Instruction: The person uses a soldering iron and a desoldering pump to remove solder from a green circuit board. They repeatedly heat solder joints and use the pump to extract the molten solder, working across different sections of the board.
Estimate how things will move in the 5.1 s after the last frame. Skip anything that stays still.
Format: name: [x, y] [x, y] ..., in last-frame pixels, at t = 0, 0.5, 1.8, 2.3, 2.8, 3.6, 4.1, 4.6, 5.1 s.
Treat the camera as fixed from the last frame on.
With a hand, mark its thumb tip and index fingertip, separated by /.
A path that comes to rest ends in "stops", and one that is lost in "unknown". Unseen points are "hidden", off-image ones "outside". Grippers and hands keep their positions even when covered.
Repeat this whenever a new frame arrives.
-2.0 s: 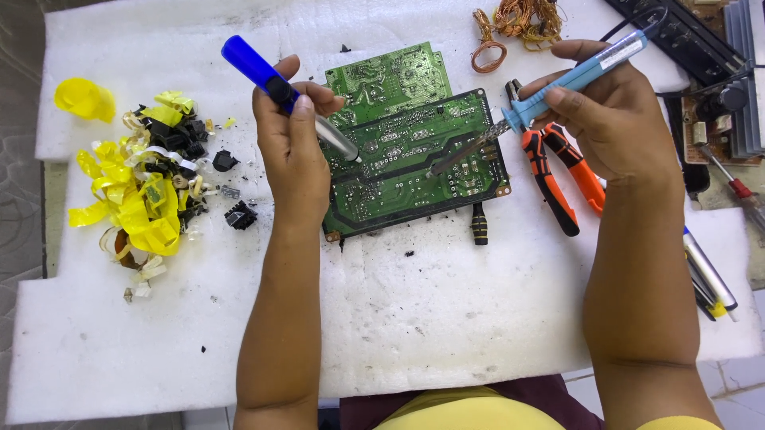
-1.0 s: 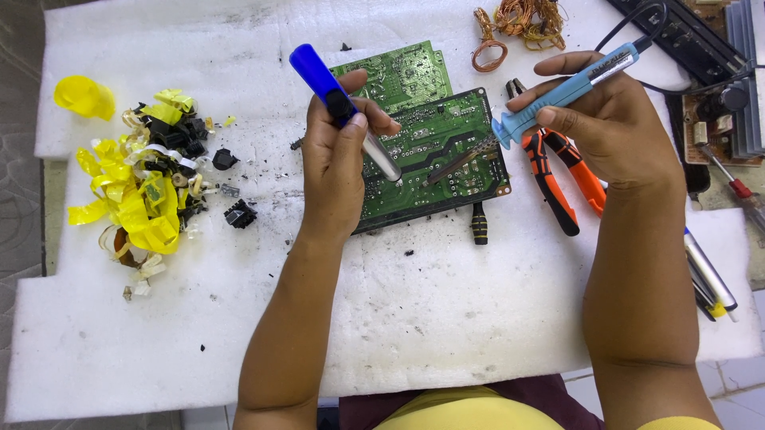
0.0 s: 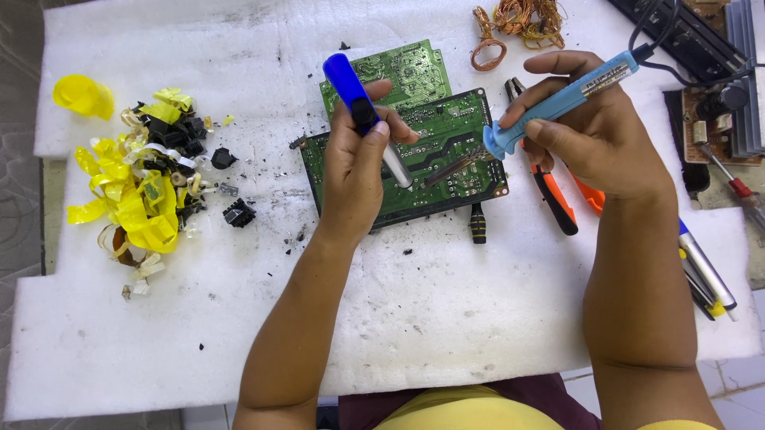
light blue soldering iron: [531, 121] [528, 127] [530, 124] [560, 110] [539, 113] [537, 110] [531, 112] [531, 115] [528, 126]
blue and silver desoldering pump with black button: [371, 124] [369, 125] [378, 126] [393, 127] [329, 141] [312, 135] [331, 130] [338, 126] [359, 121]
left hand: [380, 126]/[386, 88] [379, 126]/[385, 88] [393, 130]/[381, 82] [412, 133]/[404, 90] [263, 127]/[351, 148] [300, 109]/[262, 48] [325, 117]/[345, 95] [335, 121]/[353, 96] [367, 119]/[378, 83]
right hand: [528, 124]/[531, 67] [527, 140]/[521, 76] [527, 136]/[524, 76] [567, 101]/[572, 52] [538, 110]/[539, 65] [538, 106]/[537, 64] [532, 110]/[530, 68] [530, 111]/[531, 69] [528, 131]/[526, 73]

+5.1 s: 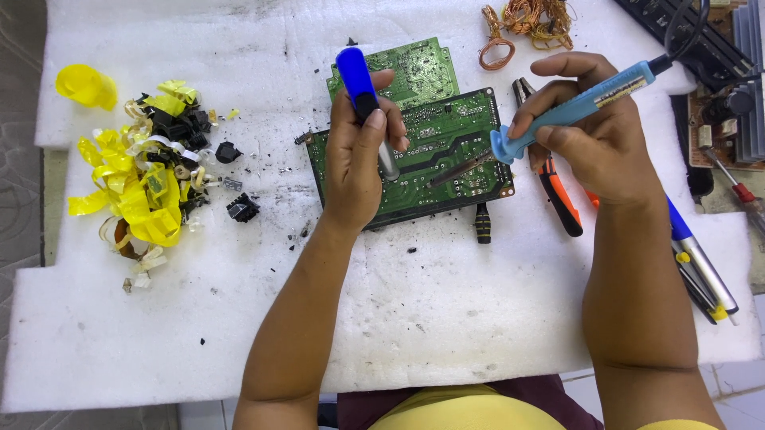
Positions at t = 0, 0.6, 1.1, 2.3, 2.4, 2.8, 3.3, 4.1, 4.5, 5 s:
light blue soldering iron: [538, 125] [536, 137] [537, 139] [580, 91] [564, 98] [548, 99] [559, 89] [541, 96] [525, 101] [499, 116]
blue and silver desoldering pump with black button: [369, 117] [372, 122] [378, 123] [384, 124] [359, 122] [321, 132] [307, 124] [332, 100] stops
left hand: [378, 115]/[388, 79] [384, 120]/[393, 87] [390, 123]/[397, 89] [405, 126]/[410, 96] [365, 119]/[390, 102] [304, 103]/[341, 75] [293, 107]/[282, 55] [349, 101]/[337, 61] stops
right hand: [538, 130]/[537, 72] [535, 143]/[529, 70] [541, 149]/[527, 73] [599, 66]/[604, 47] [579, 72]/[584, 57] [561, 73]/[564, 63] [585, 59]/[588, 52] [548, 81]/[554, 59] [534, 78]/[539, 76] [502, 101]/[505, 91]

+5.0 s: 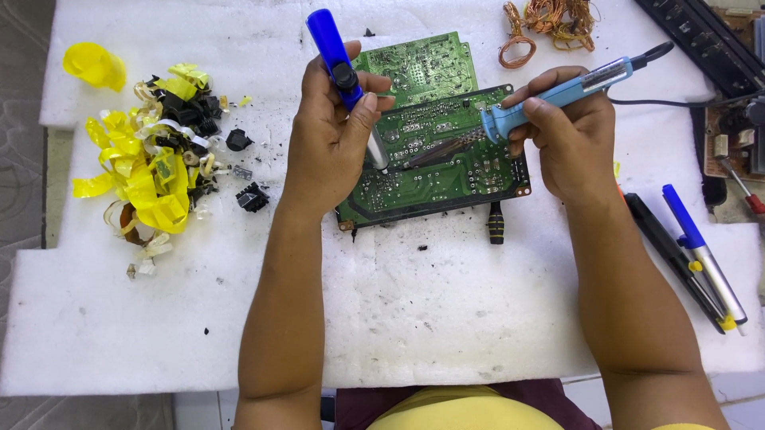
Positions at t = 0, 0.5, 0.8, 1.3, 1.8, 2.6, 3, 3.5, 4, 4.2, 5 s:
light blue soldering iron: [521, 115] [516, 119] [515, 119] [515, 122] [513, 126] [543, 99] [525, 112] [516, 116] [512, 117] stops
blue and silver desoldering pump with black button: [351, 92] [352, 93] [352, 93] [354, 95] [358, 98] [366, 99] [343, 103] [295, 111] [304, 104] [317, 104] [340, 96]
left hand: [371, 97]/[357, 49] [372, 98]/[361, 54] [372, 99]/[360, 53] [373, 100]/[363, 55] [378, 105]/[368, 59] [386, 106]/[378, 64] [365, 106]/[368, 68] [281, 81]/[275, 27] [289, 86]/[291, 38] [308, 90]/[328, 62] [357, 91]/[352, 57]
right hand: [526, 100]/[529, 89] [523, 108]/[525, 94] [522, 109]/[524, 95] [517, 114]/[523, 96] [515, 123]/[518, 101] [562, 85]/[566, 72] [534, 103]/[536, 91] [524, 105]/[526, 94] [521, 106]/[524, 94] [520, 108]/[522, 95] [516, 115]/[520, 99]

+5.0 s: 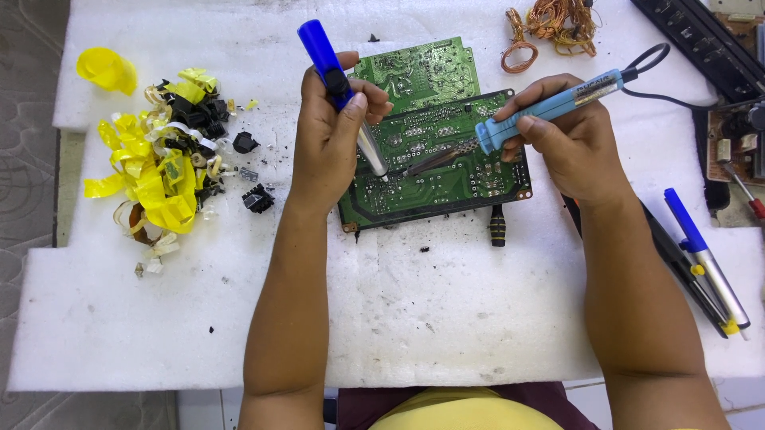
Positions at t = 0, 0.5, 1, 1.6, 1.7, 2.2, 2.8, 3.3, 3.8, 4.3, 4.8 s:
light blue soldering iron: [512, 127] [511, 131] [513, 131] [515, 130] [514, 129] [554, 112] [526, 125] [523, 126] [507, 133] [516, 126] [514, 127]
blue and silver desoldering pump with black button: [344, 100] [348, 102] [350, 101] [353, 101] [355, 101] [370, 103] [303, 114] [314, 109] [333, 104] [341, 102] [344, 102]
left hand: [361, 95]/[357, 62] [366, 97]/[354, 55] [369, 99]/[356, 55] [372, 102]/[360, 57] [373, 102]/[361, 57] [387, 102]/[382, 63] [292, 90]/[287, 36] [307, 92]/[312, 51] [347, 98]/[349, 69] [358, 99]/[360, 69] [363, 101]/[362, 70]
right hand: [517, 119]/[521, 103] [515, 128]/[515, 111] [517, 129]/[517, 112] [520, 127]/[520, 113] [522, 124]/[520, 111] [570, 86]/[572, 92] [533, 101]/[530, 111] [528, 102]/[526, 112] [513, 112]/[514, 118] [524, 104]/[524, 110] [525, 103]/[523, 110]

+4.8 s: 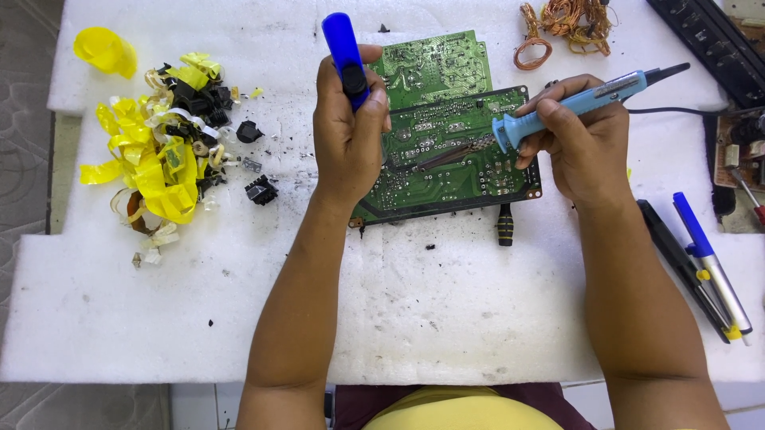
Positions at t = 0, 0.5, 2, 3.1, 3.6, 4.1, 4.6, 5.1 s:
light blue soldering iron: [528, 124] [529, 122] [528, 117] [530, 112] [540, 112] [532, 116] stops
blue and silver desoldering pump with black button: [357, 92] [362, 94] [327, 128] [339, 132] [325, 133] [271, 153] [273, 157] [277, 149]
left hand: [377, 92]/[378, 60] [380, 96]/[385, 63] [345, 124]/[305, 83] [359, 128]/[322, 88] [336, 124]/[304, 88] [221, 133]/[244, 83] [239, 142]/[229, 87] [262, 139]/[236, 99]
right hand: [541, 100]/[538, 107] [540, 96]/[539, 102] [547, 84]/[539, 97] [551, 85]/[552, 82] [560, 86]/[559, 79] [550, 94]/[549, 81] stops

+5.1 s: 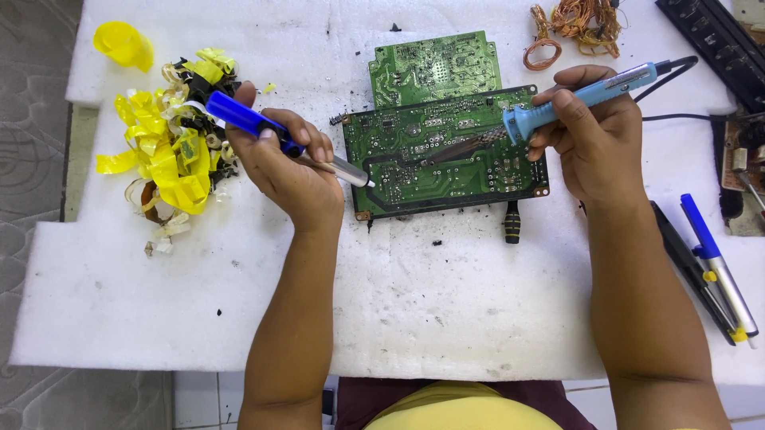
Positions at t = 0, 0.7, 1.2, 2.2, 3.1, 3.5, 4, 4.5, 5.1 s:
light blue soldering iron: [539, 116] [537, 119] [537, 120] [550, 114] [522, 121] [525, 123] [529, 121] [524, 124] [523, 125]
blue and silver desoldering pump with black button: [290, 142] [321, 122] [332, 125] [307, 145] [295, 134] [301, 133] [306, 132] stops
left hand: [276, 132]/[252, 91] [333, 121]/[318, 86] [345, 123]/[321, 83] [227, 143]/[320, 136] [280, 117]/[282, 90] [292, 117]/[292, 93] [305, 119]/[300, 94] [309, 120]/[304, 97] [313, 122]/[305, 97]
right hand: [557, 93]/[558, 82] [551, 100]/[552, 82] [549, 105]/[552, 80] [569, 88]/[567, 82] [540, 102]/[538, 94] [542, 103]/[540, 93] [545, 102]/[545, 89] [539, 105]/[539, 93] [536, 109]/[536, 94]

